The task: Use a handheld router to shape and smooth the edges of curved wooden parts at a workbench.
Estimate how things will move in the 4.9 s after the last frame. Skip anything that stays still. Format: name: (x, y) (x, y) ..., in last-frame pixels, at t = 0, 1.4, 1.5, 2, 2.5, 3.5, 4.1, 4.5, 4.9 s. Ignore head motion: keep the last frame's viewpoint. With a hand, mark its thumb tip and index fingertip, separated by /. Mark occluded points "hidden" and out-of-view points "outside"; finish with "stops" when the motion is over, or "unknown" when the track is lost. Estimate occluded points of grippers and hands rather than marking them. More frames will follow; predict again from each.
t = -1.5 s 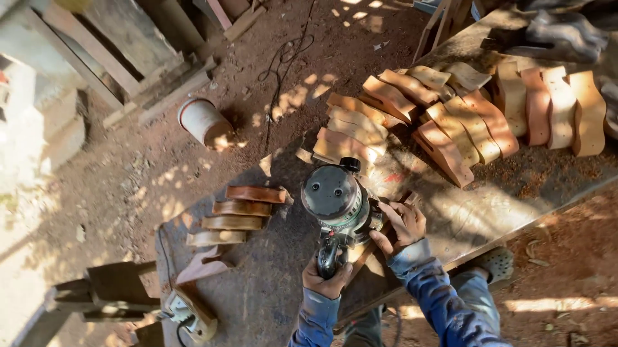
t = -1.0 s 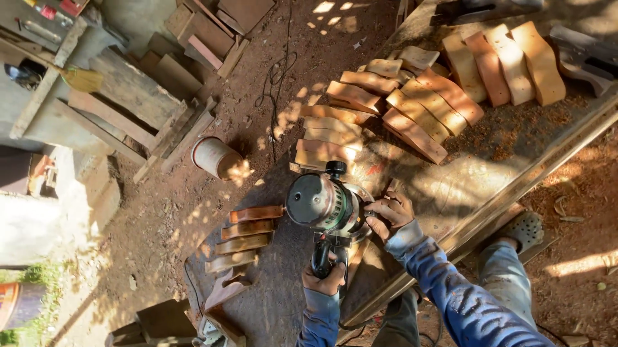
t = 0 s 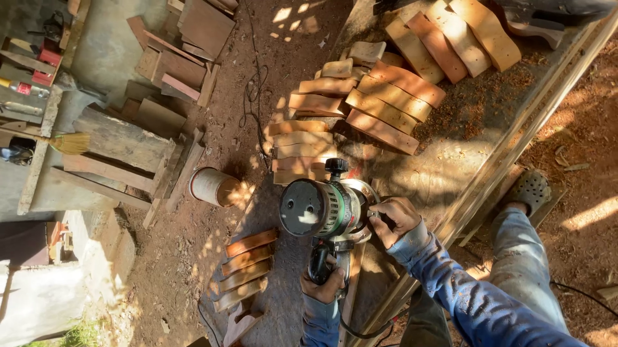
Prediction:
green and silver handheld router: (323, 211) (323, 212) (321, 212) (312, 220) (304, 228) (296, 244) (294, 257) (291, 259) (289, 262)
left hand: (340, 272)/(334, 263) (338, 275)/(331, 263) (338, 275)/(331, 263) (332, 281)/(325, 272) (328, 285)/(320, 276) (334, 298)/(323, 288) (332, 311)/(320, 300) (332, 310)/(323, 300) (335, 309)/(327, 300)
right hand: (375, 221)/(374, 211) (377, 223)/(377, 213) (374, 221)/(375, 212) (365, 224)/(361, 213) (355, 233)/(350, 216) (348, 246)/(341, 221) (346, 262)/(340, 234) (342, 256)/(334, 231) (343, 261)/(335, 229)

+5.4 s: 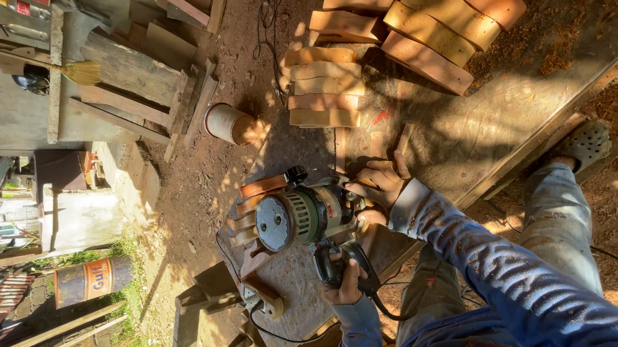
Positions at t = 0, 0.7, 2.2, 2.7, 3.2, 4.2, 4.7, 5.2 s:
green and silver handheld router: (302, 218) (294, 250) (322, 249) (326, 250) (329, 250) (283, 219) (317, 196) (312, 204)
curved yellowish wooden piece: (364, 196) (360, 209) (278, 194) (257, 190) stops
curved tan wooden piece: (324, 118) (324, 118) hidden hidden (409, 94) (362, 216) (358, 212) (351, 232)
left hand: (352, 264)/(338, 256) (321, 305)/(307, 293) (350, 308)/(336, 284) unknown
right hand: (358, 218)/(349, 185) (389, 196)/(374, 173) (318, 178)/(314, 159) (294, 171)/(285, 150) (409, 70)/(398, 65) (370, 209)/(372, 170) (361, 218)/(364, 176) (349, 211)/(348, 197)

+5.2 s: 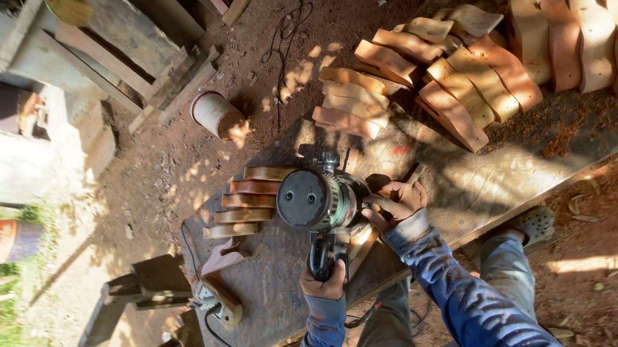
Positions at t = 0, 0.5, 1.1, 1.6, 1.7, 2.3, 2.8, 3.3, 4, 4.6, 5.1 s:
green and silver handheld router: (319, 201) (303, 209) (295, 219) (294, 222) (294, 223) (294, 220) (301, 213) (317, 196) (340, 183) (342, 179) (345, 182)
curved tan wooden piece: (365, 231) (366, 232) (361, 229) (362, 227) (362, 226) (365, 227) (368, 238) (374, 239) (383, 233) hidden hidden
left hand: (339, 263)/(331, 257) (329, 271)/(323, 263) (327, 279)/(317, 271) (328, 280)/(319, 274) (327, 280)/(318, 273) (326, 280)/(317, 271) (326, 274)/(316, 265) (333, 260)/(328, 251) (343, 249)/(338, 237) (340, 246)/(337, 234) (345, 248)/(343, 236)
right hand: (364, 213)/(366, 201) (361, 220)/(368, 204) (355, 225)/(363, 207) (351, 231)/(351, 201) (350, 235)/(350, 203) (353, 228)/(356, 205) (363, 218)/(368, 207) (382, 210)/(389, 201) (403, 202)/(408, 200) (409, 203)/(414, 201) (411, 203)/(416, 202)

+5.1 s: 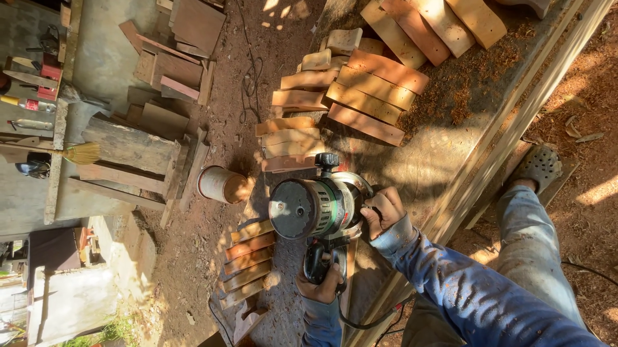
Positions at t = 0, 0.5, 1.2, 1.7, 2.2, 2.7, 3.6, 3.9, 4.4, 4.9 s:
green and silver handheld router: (313, 209) (306, 214) (299, 228) (294, 231) (290, 243) (289, 256) (286, 262) (297, 257) (278, 308) (296, 299)
curved tan wooden piece: hidden (354, 239) (349, 247) (347, 247) (344, 250) (345, 234) (343, 227) (352, 244) (353, 245) (349, 198)
left hand: (334, 267)/(328, 257) (330, 272)/(323, 262) (328, 282)/(319, 274) (328, 283)/(318, 277) (328, 293)/(318, 286) (327, 308)/(315, 299) (328, 310)/(313, 301) (328, 318)/(314, 307) outside outside/(315, 343)
right hand: (363, 208)/(367, 205) (351, 213)/(361, 216) (346, 226)/(351, 217) (343, 231)/(341, 214) (346, 240)/(336, 220) (347, 235)/(333, 229) (344, 247)/(333, 231) (353, 220)/(355, 209) (369, 225)/(350, 218) (359, 231)/(362, 231)

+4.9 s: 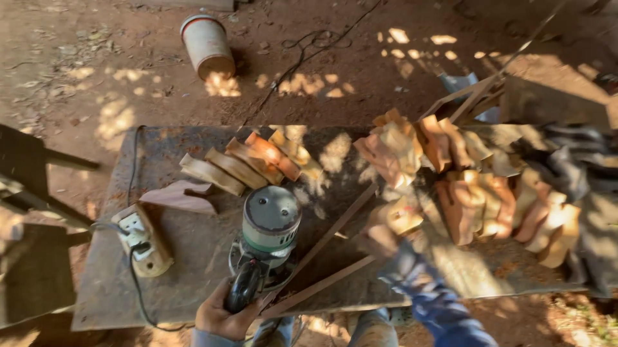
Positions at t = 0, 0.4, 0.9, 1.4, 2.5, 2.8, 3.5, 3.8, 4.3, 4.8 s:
green and silver handheld router: (269, 231) (281, 232) (298, 204) (301, 218) (290, 207) (295, 207) (297, 200) stops
curved tan wooden piece: (400, 218) (376, 231) (349, 245) (362, 242) (345, 252) (353, 254) (340, 252) (357, 258) (355, 258) (346, 254)
left hand: (261, 306)/(248, 279) (274, 306)/(266, 285) (307, 277)/(296, 256) (300, 284)/(289, 269) (279, 275)/(278, 262) (284, 273)/(282, 261) (286, 270)/(283, 255) (289, 270)/(285, 256) (288, 268)/(286, 254) (287, 264)/(285, 251)
right hand: (376, 242)/(378, 244) (388, 235)/(392, 223) (357, 255)/(367, 235) (351, 250)/(364, 222) (349, 238)/(358, 244) (358, 236)/(364, 251) (355, 226)/(353, 232) (366, 236)/(363, 230) (363, 236)/(366, 228) (356, 233)/(359, 224)

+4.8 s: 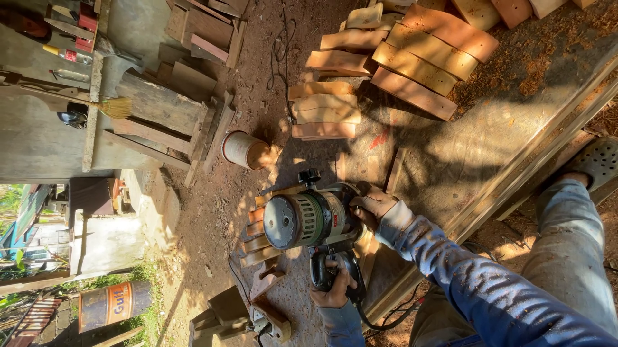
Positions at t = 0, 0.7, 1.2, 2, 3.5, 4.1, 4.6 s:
green and silver handheld router: (306, 220) (310, 227) (308, 238) (311, 257) (312, 282) (313, 286) (311, 287)
curved tan wooden piece: (366, 234) (369, 232) (366, 232) (354, 212) (354, 210) (353, 211) (349, 212)
left hand: (342, 273)/(332, 265) (345, 280)/(335, 271) (349, 290)/(338, 281) (354, 310)/(341, 298) (374, 321)/(360, 313) (377, 324)/(363, 316) (374, 325)/(358, 316)
right hand: (363, 209)/(351, 203) (358, 217)/(362, 217) (353, 223)/(376, 213) (359, 245)/(356, 234) (360, 249)/(357, 237) stops

